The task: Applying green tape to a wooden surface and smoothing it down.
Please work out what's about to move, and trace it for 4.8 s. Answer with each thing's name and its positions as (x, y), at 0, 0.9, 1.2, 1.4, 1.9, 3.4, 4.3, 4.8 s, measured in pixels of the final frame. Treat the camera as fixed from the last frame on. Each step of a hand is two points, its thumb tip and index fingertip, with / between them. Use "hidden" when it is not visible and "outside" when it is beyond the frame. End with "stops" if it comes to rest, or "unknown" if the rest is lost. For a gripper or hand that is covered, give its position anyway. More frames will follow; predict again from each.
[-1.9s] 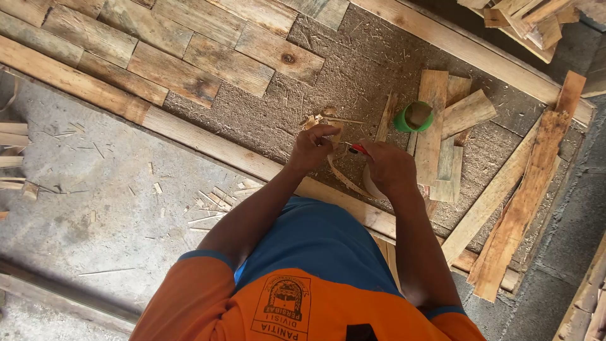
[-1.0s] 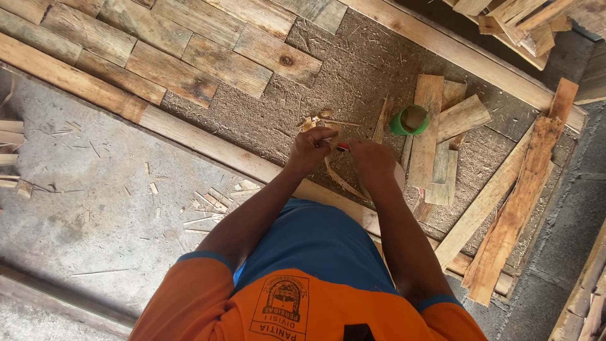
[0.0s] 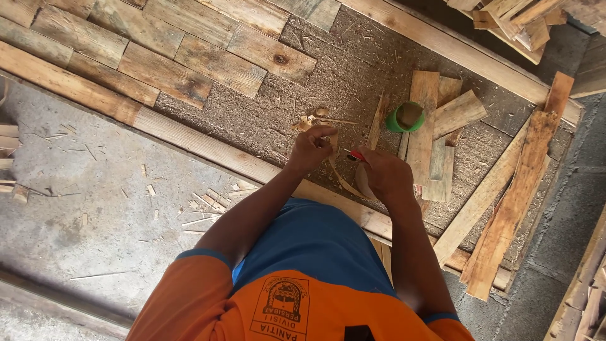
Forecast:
red utility knife: (356, 155) (349, 145) (345, 145) (344, 145) (341, 144) (357, 158) (358, 156) (355, 151)
tan tape strip trailing from a roll: (341, 180) (337, 172) (335, 171) (334, 171) (333, 172) stops
left hand: (334, 148)/(336, 130) (327, 143)/(333, 128) (326, 144)/(333, 127) (325, 145)/(333, 127) (322, 145)/(332, 127) (319, 136)/(309, 117) (311, 118)/(305, 117) (321, 130)/(323, 126)
right hand: (363, 162)/(360, 149) (357, 153)/(354, 138) (355, 152)/(350, 138) (354, 151)/(348, 137) (355, 150)/(347, 137) (359, 166)/(358, 155) (359, 163)/(360, 146) (356, 157)/(357, 142)

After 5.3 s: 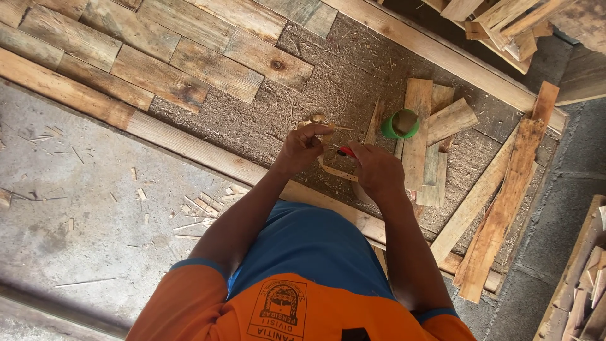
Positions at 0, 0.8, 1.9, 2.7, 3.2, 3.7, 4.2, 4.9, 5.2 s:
left hand: (326, 146)/(331, 132) (324, 148)/(331, 131) (322, 134)/(317, 120) (322, 144)/(326, 129) (320, 147)/(328, 132) stops
right hand: (357, 160)/(352, 144) (355, 156)/(349, 143) (355, 158)/(356, 143) (351, 158)/(349, 143) (347, 157)/(345, 140) stops

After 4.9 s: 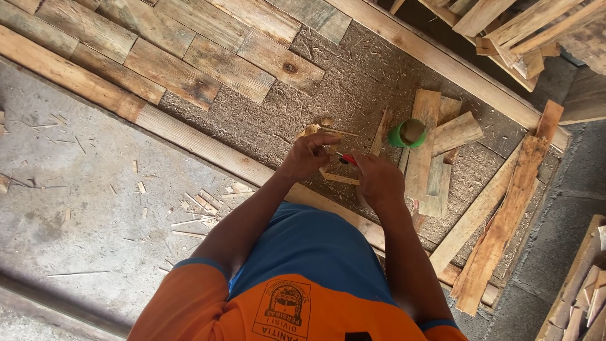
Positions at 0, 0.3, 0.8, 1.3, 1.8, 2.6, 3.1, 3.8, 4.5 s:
left hand: (328, 157)/(339, 141) (330, 157)/(339, 141) (335, 161)/(342, 141) (320, 145)/(321, 129) (319, 143)/(315, 131) (318, 147)/(316, 136) (321, 149)/(314, 122) (325, 145)/(325, 140) (329, 153)/(338, 141)

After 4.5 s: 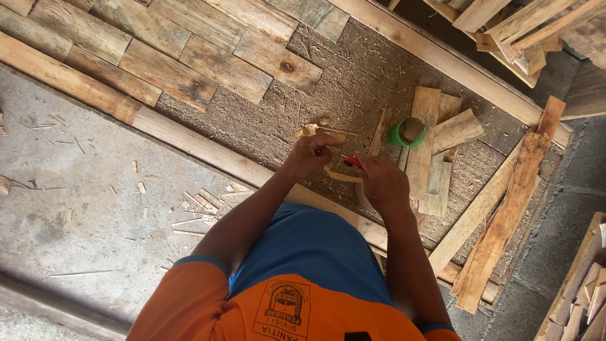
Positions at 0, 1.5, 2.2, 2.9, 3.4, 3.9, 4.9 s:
red utility knife: (354, 162) (358, 165) (360, 163) (356, 164) (354, 163) (352, 164) (379, 190)
left hand: (333, 155)/(342, 143) (325, 150)/(325, 133) (332, 147)/(325, 138) (334, 152)/(337, 146) (338, 160)/(346, 143) (339, 161)/(345, 145) (323, 145)/(312, 124)
right hand: (359, 170)/(358, 154) (365, 173)/(365, 159) (361, 170)/(362, 154) (362, 172)/(362, 155) (361, 171)/(360, 156) (360, 171)/(358, 158) (378, 197)/(382, 185)

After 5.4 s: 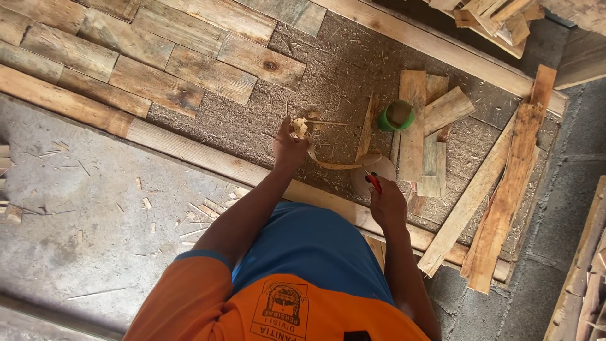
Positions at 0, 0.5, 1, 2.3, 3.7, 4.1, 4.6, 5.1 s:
red utility knife: (375, 183) (374, 188) (380, 175) (367, 166) stops
green cup with a brown block inside: hidden hidden hidden (392, 106) outside outside (113, 6) outside
left hand: (311, 139)/(287, 118) (307, 136)/(282, 110) (326, 152)/(319, 136) (254, 201)/(245, 189) (134, 244)/(134, 246) (151, 259)/(151, 263) (141, 260)/(141, 265) (124, 245)/(123, 248)
right hand: (372, 189)/(377, 177) (373, 192)/(376, 181) (379, 181)/(388, 169) (375, 113)/(417, 86) (130, 21)/outside (112, 18)/outside (126, 32)/outside (151, 71)/(156, 30)

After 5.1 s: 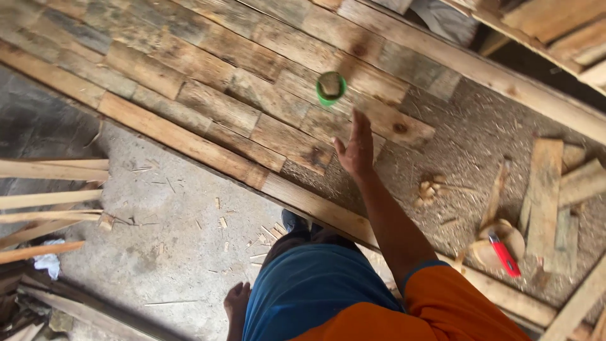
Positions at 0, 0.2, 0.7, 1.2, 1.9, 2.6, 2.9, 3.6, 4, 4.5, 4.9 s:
bunch of small tan tape pieces: (429, 190) (429, 190) (415, 185) (413, 190) (370, 162) hidden hidden (278, 108) stops
left hand: (248, 282)/(242, 283) (243, 254)/(238, 250) (259, 221)/(253, 215) (259, 225)/(253, 220) (242, 220)/(236, 218) (226, 209)/(223, 209) (225, 205)/(223, 206) (226, 208)/(224, 209) (226, 208)/(224, 208) (225, 209)/(222, 210) (225, 212)/(221, 213)
right hand: (332, 137)/(355, 107) (374, 173)/(381, 153) (417, 187)/(423, 167) (416, 189)/(413, 181) (367, 155)/(370, 154) (341, 143)/(352, 135) (398, 179)/(406, 172) (414, 177)/(417, 176) (405, 173)/(409, 174) (393, 180)/(394, 178) (343, 155)/(345, 155)

